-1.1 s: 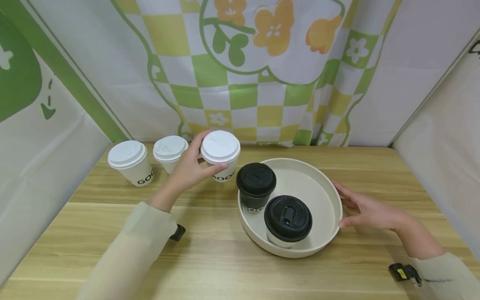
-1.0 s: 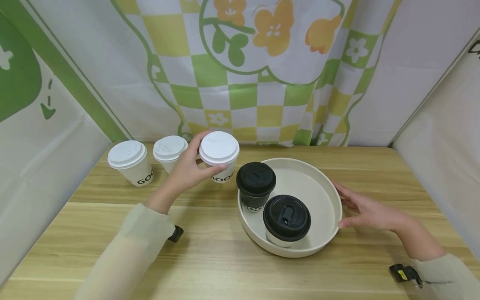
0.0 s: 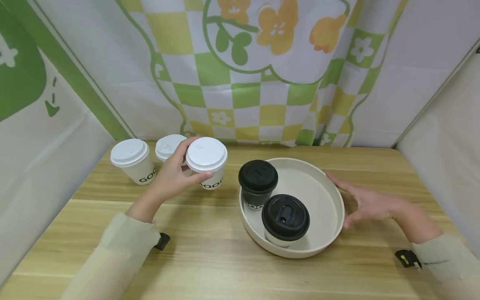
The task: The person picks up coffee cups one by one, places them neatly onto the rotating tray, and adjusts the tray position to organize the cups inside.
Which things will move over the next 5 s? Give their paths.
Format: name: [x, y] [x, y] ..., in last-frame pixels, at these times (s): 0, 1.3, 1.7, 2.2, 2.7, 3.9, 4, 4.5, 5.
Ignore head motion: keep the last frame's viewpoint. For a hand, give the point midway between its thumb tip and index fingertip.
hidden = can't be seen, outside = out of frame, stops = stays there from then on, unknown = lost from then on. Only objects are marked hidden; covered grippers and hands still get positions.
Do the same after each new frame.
white paper cup with white lid: [208, 163] [204, 166] [204, 165] [205, 167] [204, 167] [204, 176] [204, 177] [205, 187] [209, 194]
black paper cup with black lid: [258, 184] [263, 173] [263, 172] [269, 167] [270, 166] [279, 164] stops
white paper cup with black lid: [285, 221] [271, 214] [269, 213] [262, 206] [262, 204] [257, 193] stops
left hand: [201, 156] [196, 158] [196, 158] [197, 159] [195, 159] [197, 168] [197, 170] [197, 180] [201, 188]
right hand: [325, 196] [329, 203] [328, 205] [332, 214] [328, 202] [331, 217] [332, 220] [330, 213] [327, 211]

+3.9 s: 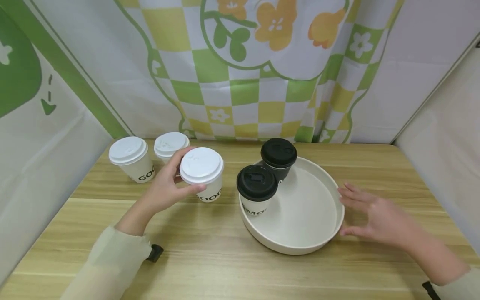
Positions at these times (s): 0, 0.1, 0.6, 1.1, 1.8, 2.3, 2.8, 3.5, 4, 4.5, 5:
white paper cup with white lid: [203, 174] [203, 175] [205, 185] [209, 192] [217, 197] [231, 198] [257, 201] [276, 208] [277, 211] [279, 214] [280, 216]
white paper cup with black lid: [257, 191] [257, 189] [256, 189] [256, 187] [254, 185] stops
left hand: [196, 166] [195, 168] [196, 178] [200, 186] [208, 192] [223, 194] [248, 199] [268, 205] [267, 206] [271, 209] [273, 210]

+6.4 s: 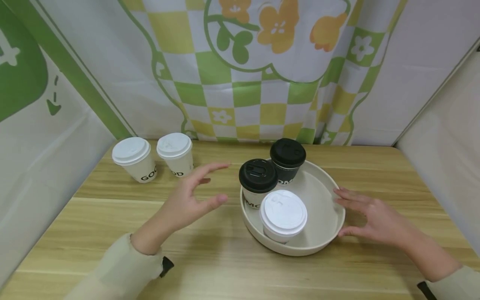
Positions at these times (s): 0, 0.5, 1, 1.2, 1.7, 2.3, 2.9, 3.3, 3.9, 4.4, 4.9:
white paper cup with white lid: [175, 154] [175, 154] [175, 154] [175, 154] [175, 154] [175, 154] [179, 154] [180, 156] [185, 156] [188, 159] [191, 163]
left hand: [224, 179] [207, 164] [184, 146] [177, 142] [176, 137] [177, 137] [175, 141] [176, 144] [181, 148] [184, 152] [186, 156]

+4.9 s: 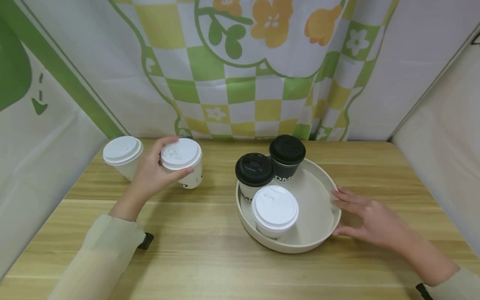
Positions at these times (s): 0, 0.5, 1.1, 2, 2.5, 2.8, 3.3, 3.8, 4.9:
white paper cup with white lid: [275, 212] [273, 212] [273, 212] [264, 205] [260, 201] [260, 201] [258, 198] [255, 191] [254, 183]
white paper cup with white lid: [183, 163] [183, 166] [181, 168] [184, 170] [183, 173] [183, 173] [185, 174] stops
black paper cup with black lid: [287, 158] [288, 158] [288, 158] [297, 159] [302, 161] [301, 162] [304, 163] [312, 166] [317, 170]
white paper cup with black lid: [254, 178] [255, 176] [255, 176] [259, 167] [262, 164] [262, 163] [264, 162] [270, 159] [277, 157]
left hand: [180, 155] [180, 157] [177, 159] [180, 161] [179, 162] [179, 163] [181, 164] stops
right hand: [323, 216] [324, 213] [324, 198] [325, 207] [327, 210] [327, 201] [324, 205] [325, 213] [327, 217]

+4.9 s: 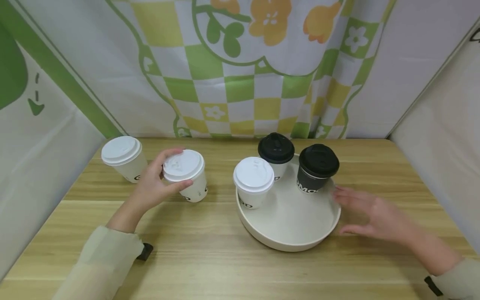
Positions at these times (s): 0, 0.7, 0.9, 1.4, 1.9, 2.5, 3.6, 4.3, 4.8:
white paper cup with white lid: [186, 175] [188, 176] [188, 177] [189, 179] [196, 183] [208, 190] [257, 202] [276, 205] [281, 212]
left hand: [183, 166] [184, 167] [185, 167] [186, 170] [192, 176] [203, 186] [252, 203] [273, 205] [277, 210]

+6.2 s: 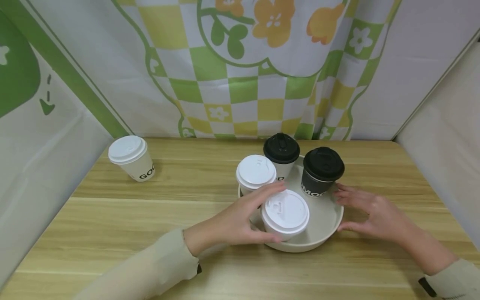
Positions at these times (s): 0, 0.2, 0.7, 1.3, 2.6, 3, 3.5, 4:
left hand: [276, 211] [266, 214] [250, 222] [226, 195] [167, 146] [146, 138] [129, 138] [121, 140]

